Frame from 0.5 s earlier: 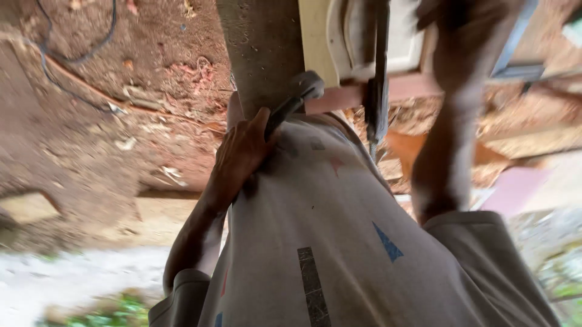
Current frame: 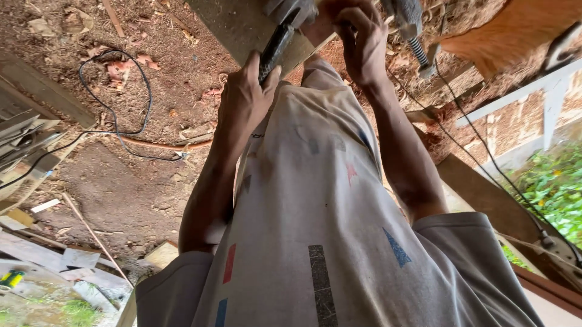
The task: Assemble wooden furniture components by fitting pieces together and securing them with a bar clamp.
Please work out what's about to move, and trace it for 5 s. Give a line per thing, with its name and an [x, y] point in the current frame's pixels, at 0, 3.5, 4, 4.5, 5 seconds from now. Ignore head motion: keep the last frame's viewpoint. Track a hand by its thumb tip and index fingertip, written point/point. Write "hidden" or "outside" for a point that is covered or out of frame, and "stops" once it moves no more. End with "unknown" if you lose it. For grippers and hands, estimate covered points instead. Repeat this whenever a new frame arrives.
claw hammer with black handle: [280, 38] [285, 59] [308, 44] [314, 37] [305, 35]
left hand: [278, 70]/[267, 67] [279, 94]/[270, 63] [298, 78]/[289, 47] [304, 73]/[295, 41] [295, 73]/[285, 41]
right hand: [340, 19]/[339, 24] [344, 5]/[346, 6] unknown

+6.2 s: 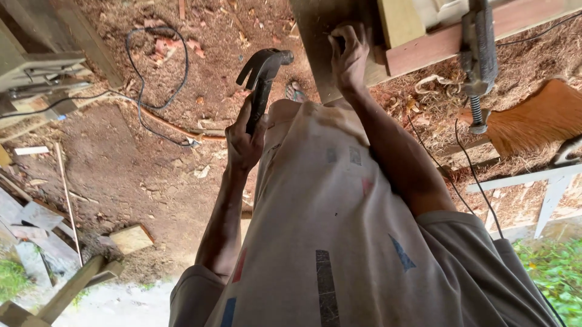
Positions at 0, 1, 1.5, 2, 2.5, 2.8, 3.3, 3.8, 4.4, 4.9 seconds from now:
claw hammer with black handle: [262, 86] [314, 58] [303, 53] [262, 79] [300, 22] outside outside outside outside outside
left hand: [264, 116]/[252, 92] [303, 86]/[299, 58] [294, 89]/[286, 61] [265, 111]/[251, 87] [301, 62]/[285, 34] [330, 8]/outside outside outside outside outside
right hand: [329, 32]/[332, 35] [332, 53]/[334, 40] [329, 48]/[330, 39] [354, 12]/[338, 6] outside outside outside outside outside outside

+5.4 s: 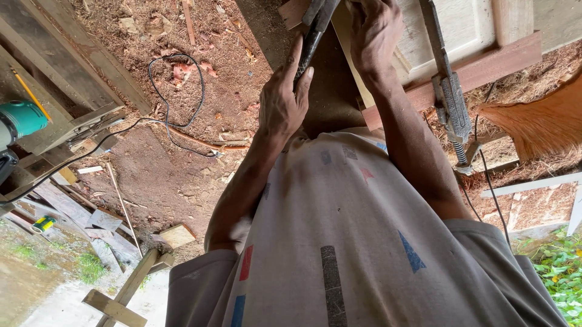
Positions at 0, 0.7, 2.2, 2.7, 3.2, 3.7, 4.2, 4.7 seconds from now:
claw hammer with black handle: [314, 32] [315, 39] outside outside outside outside outside outside
left hand: [311, 71]/[298, 39] [313, 73]/[297, 47] [391, 36]/outside outside outside [424, 16]/outside outside outside
right hand: outside/[354, 8] [364, 3]/outside outside unknown

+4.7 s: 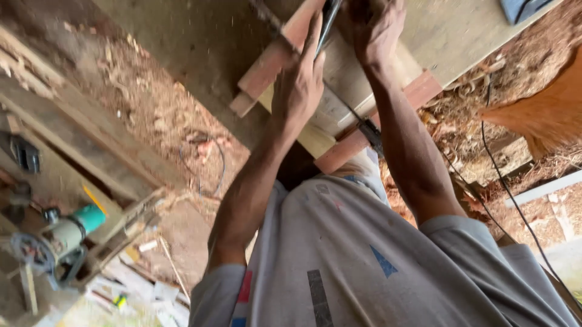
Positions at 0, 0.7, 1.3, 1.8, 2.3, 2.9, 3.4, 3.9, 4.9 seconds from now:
claw hammer with black handle: [326, 23] [337, 89] [366, 123] [401, 116] [411, 123] [406, 114] [235, 133] [208, 79] [212, 88]
left hand: [321, 48]/[311, 14] [328, 118]/[323, 85] [345, 162]/[340, 129] [367, 151]/[370, 123] [378, 153]/[384, 129] [374, 143]/[380, 119] [258, 159]/[257, 146] [227, 114]/[211, 102] [288, 157]/[282, 157]

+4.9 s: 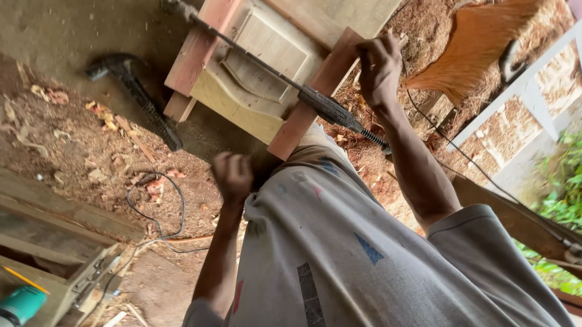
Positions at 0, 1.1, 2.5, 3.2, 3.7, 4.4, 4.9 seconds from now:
claw hammer with black handle: [141, 95] [290, 72] [137, 101] [130, 84] stops
metal bar clamp: [273, 71] [273, 71] [273, 71] [273, 71] [281, 66] [264, 67] [260, 67]
left hand: [244, 152]/[238, 154] [286, 112]/[284, 101] [168, 124]/[146, 119] [215, 138]/[211, 132] [340, 126]/[334, 121] [338, 95]/[334, 105] [337, 95]/[337, 104]
right hand: [365, 40]/[362, 43] [352, 44]/[351, 49] [392, 7]/outside [401, 44]/[402, 53] [374, 108]/[369, 115] [376, 152]/[379, 143] [380, 153]/[381, 150]

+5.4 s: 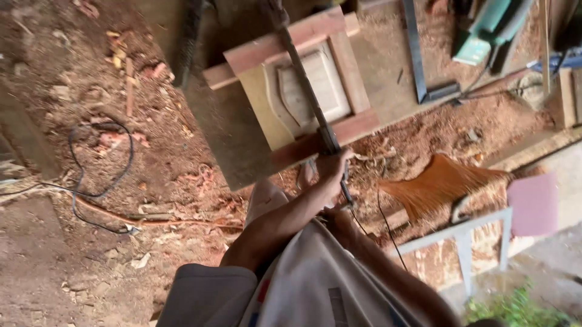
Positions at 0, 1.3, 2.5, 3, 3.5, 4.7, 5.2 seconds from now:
metal bar clamp: [305, 82] [320, 79] [320, 79] [325, 73] [278, 76] [206, 94] [201, 81]
left hand: [352, 149]/[346, 154] [232, 41]/[230, 58] [358, 154]/[345, 137] [360, 152]/[355, 157] [302, 160]/[310, 180] [228, 176]/[232, 191] [205, 180]/[199, 188]
right hand: [318, 202]/[315, 207] [326, 229]/[324, 233] [393, 187]/[392, 181] [346, 120]/[337, 117] [289, 128]/[288, 132] [342, 90]/[361, 70] [345, 86]/[365, 69]

